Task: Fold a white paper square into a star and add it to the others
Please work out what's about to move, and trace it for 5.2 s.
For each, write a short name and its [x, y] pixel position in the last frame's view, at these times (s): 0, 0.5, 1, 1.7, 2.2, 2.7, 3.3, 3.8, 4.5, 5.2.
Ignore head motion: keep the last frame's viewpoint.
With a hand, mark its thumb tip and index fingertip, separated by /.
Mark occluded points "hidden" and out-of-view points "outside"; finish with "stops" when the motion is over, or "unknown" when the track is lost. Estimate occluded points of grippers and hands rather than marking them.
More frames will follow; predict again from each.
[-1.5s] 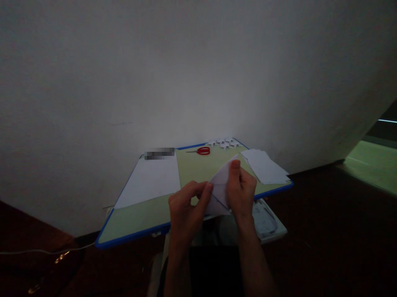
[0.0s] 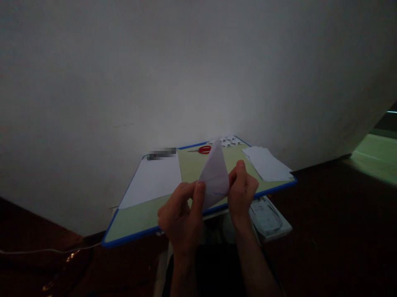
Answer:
folded white paper: [215, 176] [210, 176] [224, 180] [224, 194] [215, 194] [218, 198] [219, 188] [224, 189] [217, 172] [213, 179]
left hand: [200, 183]/[205, 189] [198, 181]/[201, 184] [215, 185]/[218, 190] [216, 190]/[218, 198] [204, 191]/[207, 198] [207, 192]/[209, 202] [208, 186]/[210, 191] [217, 190]/[219, 188] [209, 183]/[210, 180] [198, 179]/[194, 179]
right hand: [241, 160]/[230, 187] [247, 159]/[224, 180] [240, 162]/[232, 183] [240, 161]/[237, 180] [232, 167]/[225, 168] [236, 164]/[233, 175] [234, 158]/[232, 179] [245, 158]/[233, 174] [207, 172]/[219, 150] [225, 175]/[225, 162]

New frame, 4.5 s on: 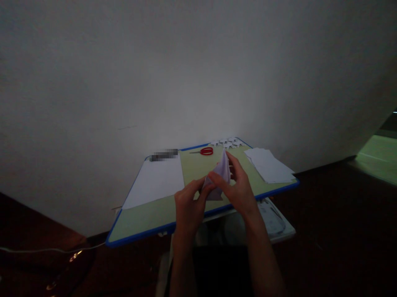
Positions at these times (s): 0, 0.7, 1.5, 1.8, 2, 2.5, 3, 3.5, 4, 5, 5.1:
folded white paper: [220, 172] [216, 180] [210, 173] [210, 179] [208, 181] [199, 184] [201, 185] [201, 189] [203, 185] [202, 181] [203, 180]
left hand: [212, 184]/[213, 180] [202, 179]/[198, 180] [210, 177]/[200, 172] [209, 177]/[204, 172] [206, 178]/[200, 172] [197, 178]/[193, 176] [200, 178]/[192, 174] [200, 184]/[191, 173] [201, 182]/[194, 171] [206, 184]/[194, 169] [207, 185]/[195, 169]
right hand: [210, 172]/[222, 152] [227, 176]/[228, 163] [217, 171]/[214, 174] [214, 174]/[211, 168] [213, 176]/[211, 164] [211, 190]/[209, 166] [215, 179]/[207, 173] [215, 184]/[210, 179] [217, 179]/[212, 174] [217, 179]/[207, 174] [215, 180]/[203, 172]

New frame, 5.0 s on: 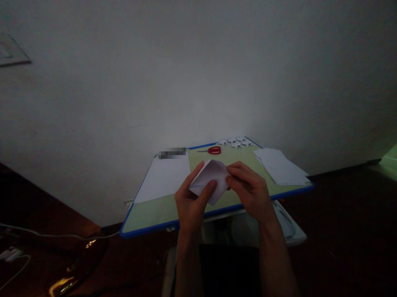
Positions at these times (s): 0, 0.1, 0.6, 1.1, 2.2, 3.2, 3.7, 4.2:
folded white paper: [210, 178] [211, 178] [211, 178] [208, 178] [216, 189] [219, 187] [220, 185] [218, 184]
left hand: [215, 182]/[202, 166] [216, 182]/[204, 166] [218, 182]/[207, 168] [214, 181]/[206, 174] [207, 177]/[209, 179] [209, 180]/[213, 175] [208, 184]/[211, 173] [213, 181]/[202, 164]
right hand: [225, 177]/[216, 171] [224, 178]/[212, 169] [224, 180]/[208, 168] [219, 184]/[207, 161] [224, 182]/[208, 167] [227, 179]/[212, 168] [231, 178]/[214, 167] [222, 177]/[217, 160]

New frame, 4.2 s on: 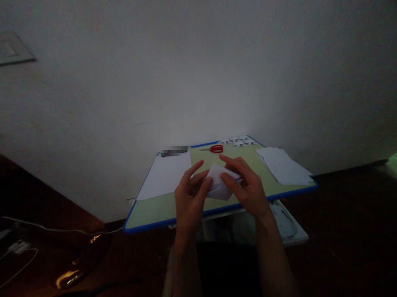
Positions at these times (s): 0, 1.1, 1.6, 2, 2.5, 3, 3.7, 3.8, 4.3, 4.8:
folded white paper: [219, 181] [222, 190] [223, 187] [222, 184] [220, 179] [220, 177] [217, 178] [216, 180] [216, 184] [213, 191]
left hand: [213, 178]/[203, 162] [215, 182]/[212, 187] [216, 186]/[213, 191] [211, 183]/[209, 187] [213, 199]/[213, 175] [219, 183]/[206, 165] [212, 181]/[209, 175] [210, 180]/[208, 177] [213, 186]/[209, 185] [205, 188]/[204, 192]
right hand: [223, 175]/[218, 158] [220, 183]/[219, 183] [229, 179]/[230, 184] [230, 194]/[223, 173] [226, 174]/[229, 172] [226, 173]/[230, 165] [219, 182]/[219, 179] [220, 183]/[218, 181] [223, 185]/[221, 182] [219, 192]/[217, 190]

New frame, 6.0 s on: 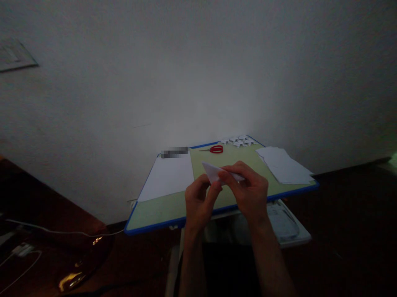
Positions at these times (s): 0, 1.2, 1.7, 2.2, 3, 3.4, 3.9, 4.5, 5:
folded white paper: [216, 173] [203, 172] [207, 173] [211, 170] [220, 170] [225, 171] [208, 169] [206, 176] [202, 177]
left hand: [221, 181]/[220, 186] [206, 179]/[209, 189] [212, 179]/[216, 188] [214, 180]/[219, 194] [223, 179]/[228, 192] [224, 181]/[225, 196] [209, 179]/[215, 197] [203, 185]/[206, 199] [199, 186]/[204, 199]
right hand: [219, 173]/[219, 174] [211, 176]/[216, 179] [226, 165]/[224, 174] [219, 168]/[219, 179] [241, 165]/[235, 163] [225, 170]/[224, 169] [213, 180]/[217, 187] [207, 191]/[213, 195] [203, 194]/[211, 198]

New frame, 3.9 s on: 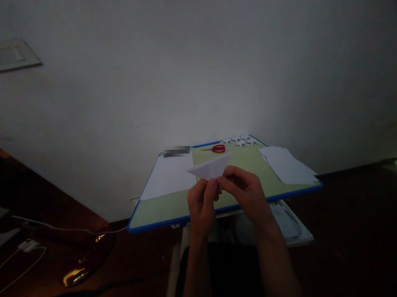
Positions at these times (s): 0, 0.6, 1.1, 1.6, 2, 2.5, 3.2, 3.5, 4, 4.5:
folded white paper: [210, 168] [208, 175] [205, 176] [204, 182] [203, 199] [209, 185] [215, 194] [218, 199] [210, 195] [214, 183]
left hand: [212, 179]/[217, 197] [205, 184]/[208, 199] [202, 185]/[206, 198] [189, 184]/[196, 198] [134, 194]/[143, 224] [192, 189]/[195, 198] [215, 195]/[210, 196] [219, 203]/[214, 201] [201, 191]/[206, 191] [214, 193]/[209, 185]
right hand: [216, 180]/[220, 186] [209, 190]/[216, 195] [206, 194]/[214, 198] [202, 201]/[207, 205] [205, 216]/[210, 218] [206, 200]/[210, 197] [214, 197]/[216, 195] [219, 203]/[218, 199] [219, 197]/[213, 191] [228, 186]/[224, 183]

